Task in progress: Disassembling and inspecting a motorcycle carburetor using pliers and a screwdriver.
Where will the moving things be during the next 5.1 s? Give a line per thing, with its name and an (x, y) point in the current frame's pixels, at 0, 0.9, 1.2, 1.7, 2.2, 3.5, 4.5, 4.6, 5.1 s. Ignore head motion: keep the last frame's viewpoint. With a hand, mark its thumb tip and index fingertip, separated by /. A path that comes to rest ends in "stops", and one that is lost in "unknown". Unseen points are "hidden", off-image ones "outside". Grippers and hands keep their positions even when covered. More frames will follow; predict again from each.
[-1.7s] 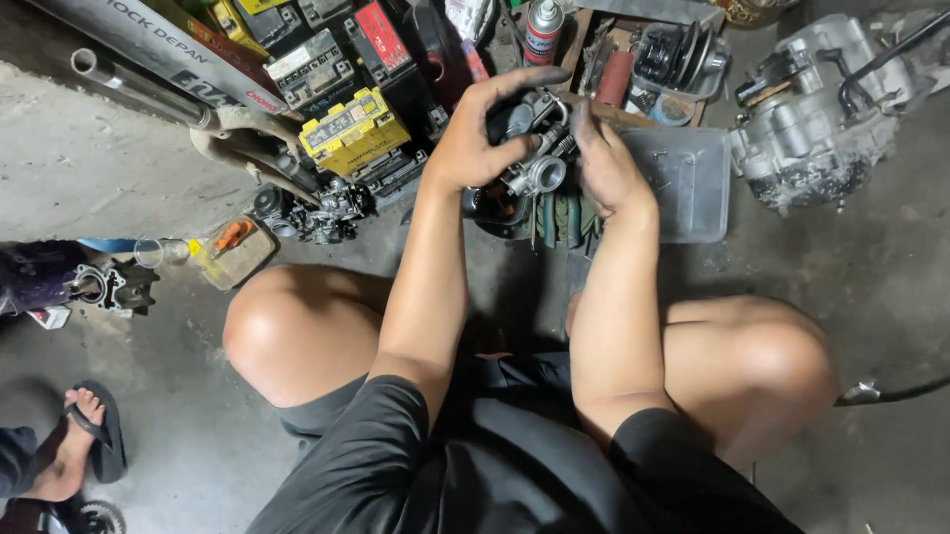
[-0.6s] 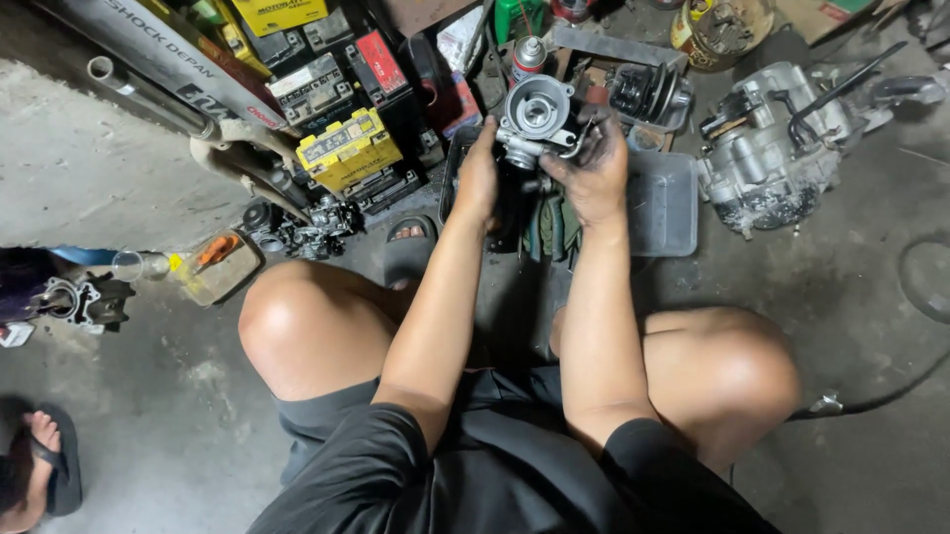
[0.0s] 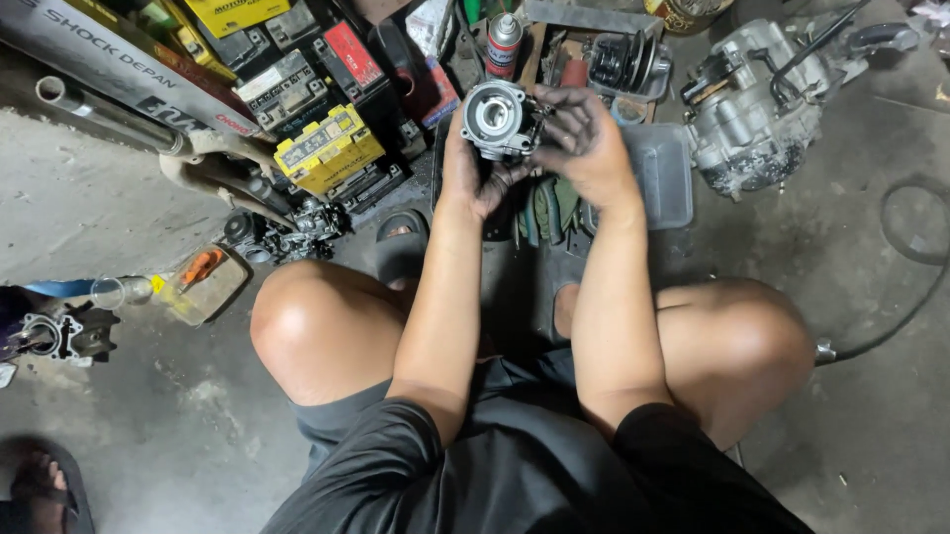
silver carburetor body: (500, 123) (474, 129) (500, 141) (524, 143) (531, 148) (525, 133) (430, 122) (429, 121) (450, 126)
left hand: (464, 102)/(503, 101) (441, 115)/(474, 114) (461, 119)/(484, 107) (493, 121)/(507, 109) (491, 119)/(505, 103) (447, 103)/(489, 67) (387, 123)/(414, 97) (386, 123)/(410, 99) (417, 116)/(429, 99)
right hand: (537, 165)/(553, 103) (572, 162)/(586, 168) (569, 122)/(549, 125) (584, 117)/(566, 112) (588, 110)/(569, 107) (526, 159)/(543, 104) (525, 147)/(531, 134) (520, 146)/(527, 131) (504, 150)/(529, 105)

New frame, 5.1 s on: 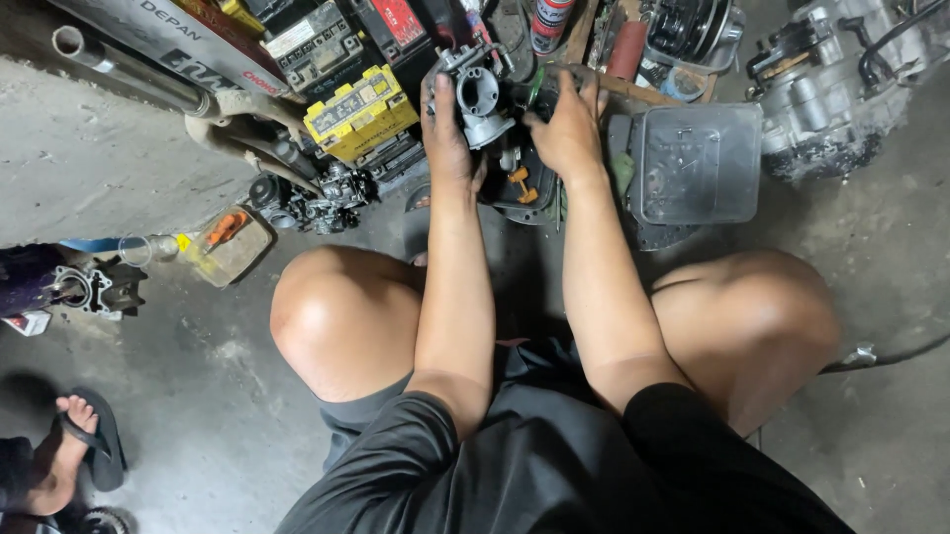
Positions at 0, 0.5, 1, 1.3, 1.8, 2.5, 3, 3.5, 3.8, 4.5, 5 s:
silver carburetor body: (475, 95) (471, 93) (475, 92) (467, 92) (489, 97) (495, 93) (508, 95) (512, 90) (518, 93) (513, 99) (517, 104)
green-handled toothbrush: (531, 98) (539, 114) (573, 103) (542, 133) (542, 132) (598, 91) (602, 90) (614, 85) (619, 85) (602, 91) (643, 98)
left hand: (440, 83)/(453, 62) (431, 86)/(451, 66) (436, 83)/(455, 63) (427, 84)/(449, 59) (434, 86)/(465, 60) (434, 82)/(471, 59) (449, 84)/(487, 66) (464, 80)/(481, 61) (475, 82)/(491, 63) (475, 84)/(485, 60) (483, 87)/(485, 52)
right hand: (532, 122)/(564, 71) (543, 103)/(551, 74) (596, 84)/(588, 57) (561, 121)/(551, 107) (546, 127)/(548, 96) (651, 58)/(652, 42) (663, 55)/(663, 44) (680, 53)/(686, 39) (674, 56)/(689, 42) (673, 47)/(690, 35) (687, 52)/(689, 30)

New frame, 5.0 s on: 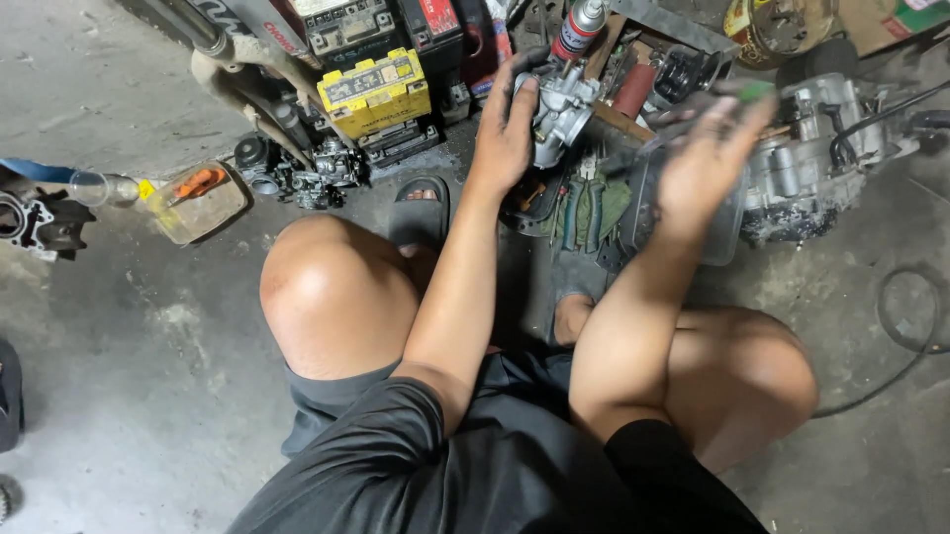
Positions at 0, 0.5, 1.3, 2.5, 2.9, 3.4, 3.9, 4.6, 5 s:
silver carburetor body: (558, 113) (571, 131) (565, 128) (528, 114) (484, 113) (490, 114) (486, 120) (478, 126) (474, 129)
green-handled toothbrush: (690, 129) (629, 142) (642, 145) (579, 155) (569, 159) (568, 163) stops
left hand: (530, 89)/(538, 57) (527, 99)/(543, 54) (532, 80)/(546, 81) (481, 77)/(506, 63) (438, 91)/(463, 78) (444, 93)/(467, 79) (442, 99)/(463, 85) (436, 107)/(457, 94) (433, 108)/(454, 96)
right hand: (723, 99)/(730, 79) (623, 126)/(625, 109) (610, 140)/(616, 135) (578, 151)/(582, 147) (577, 147)/(585, 147) (569, 151)/(579, 149) (568, 151)/(583, 157) (573, 142)/(595, 142) (566, 144)/(589, 135)

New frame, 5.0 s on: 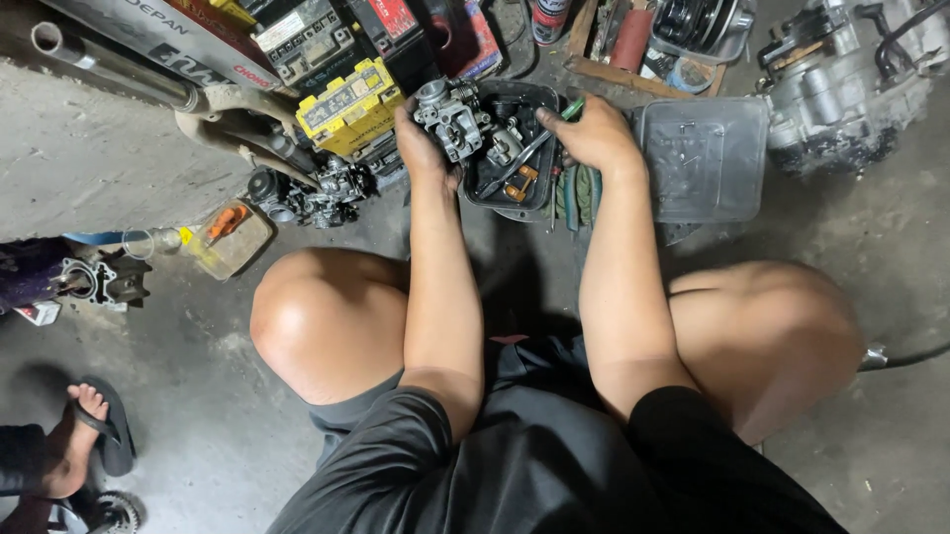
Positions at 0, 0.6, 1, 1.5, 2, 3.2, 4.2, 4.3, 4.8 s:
silver carburetor body: (451, 120) (445, 126) (443, 127) (442, 126) (441, 123) (436, 106) (585, 97) (591, 97) (593, 95)
left hand: (404, 110)/(424, 91) (398, 117)/(419, 99) (397, 117)/(416, 99) (396, 116)/(416, 95) (391, 116)/(414, 97) (387, 99)/(406, 75) (546, 66)/(577, 55) (555, 66)/(585, 57) (557, 64)/(587, 57)
right hand: (542, 118)/(571, 100) (533, 118)/(576, 95) (533, 122)/(566, 101) (531, 124)/(556, 124) (534, 116)/(562, 109) (669, 49)/(689, 29) (727, 173)/(715, 173) (722, 175)/(710, 176) (720, 171)/(705, 173)

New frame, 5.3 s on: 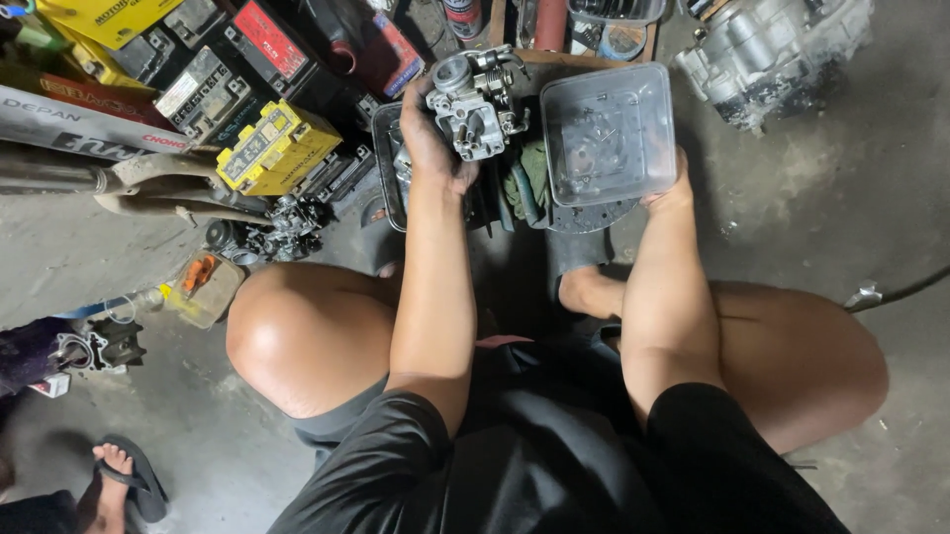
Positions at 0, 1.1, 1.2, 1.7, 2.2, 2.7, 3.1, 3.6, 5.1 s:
silver carburetor body: (475, 104) (467, 111) (462, 112) (454, 115) (416, 147) (409, 125) (426, 120) (414, 120) (426, 128)
left hand: (426, 80)/(458, 69) (416, 86)/(446, 77) (411, 88)/(442, 75) (401, 88)/(437, 80) (356, 119)/(396, 111) (345, 92)/(386, 80) (366, 95)/(401, 78) (355, 98)/(391, 78) (360, 110)/(398, 81)
right hand: (653, 126)/(642, 129) (693, 107)/(677, 113) (720, 95)/(701, 102) (666, 38)/(671, 23) (458, 136)/(454, 119) (450, 132)/(445, 116) (499, 115)/(518, 108) (494, 120)/(478, 98) (493, 132)/(477, 92)

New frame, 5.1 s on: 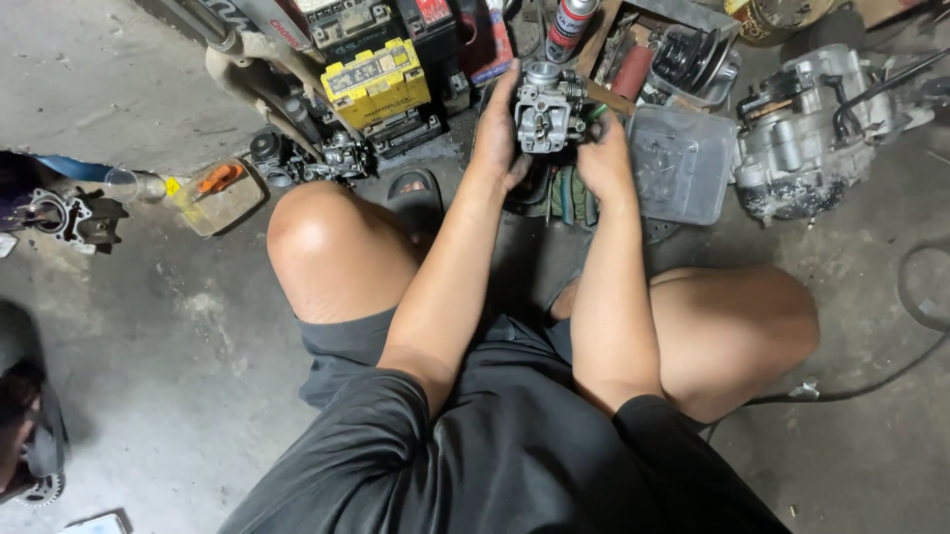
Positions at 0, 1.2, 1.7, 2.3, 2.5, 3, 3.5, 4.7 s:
silver carburetor body: (548, 110) (563, 116) (559, 119) (569, 122) (567, 124) (564, 123) (559, 116) (551, 91)
green-handled toothbrush: (591, 117) (639, 99) (629, 99) (638, 95) (650, 89) (647, 94) (650, 97) (664, 107)
left hand: (509, 69)/(538, 65) (530, 74)/(555, 73) (523, 79)/(549, 86) (528, 75)/(563, 87) (529, 79)/(553, 82) (524, 82)/(550, 91) (523, 75)/(548, 84) (499, 62)/(536, 64)
right hand: (579, 143)/(579, 106) (697, 80)/(697, 75) (675, 79)/(684, 66) (687, 80)/(693, 66) (711, 83)/(718, 71) (703, 82)/(708, 72) (707, 85)/(705, 79) (722, 88)/(724, 81)

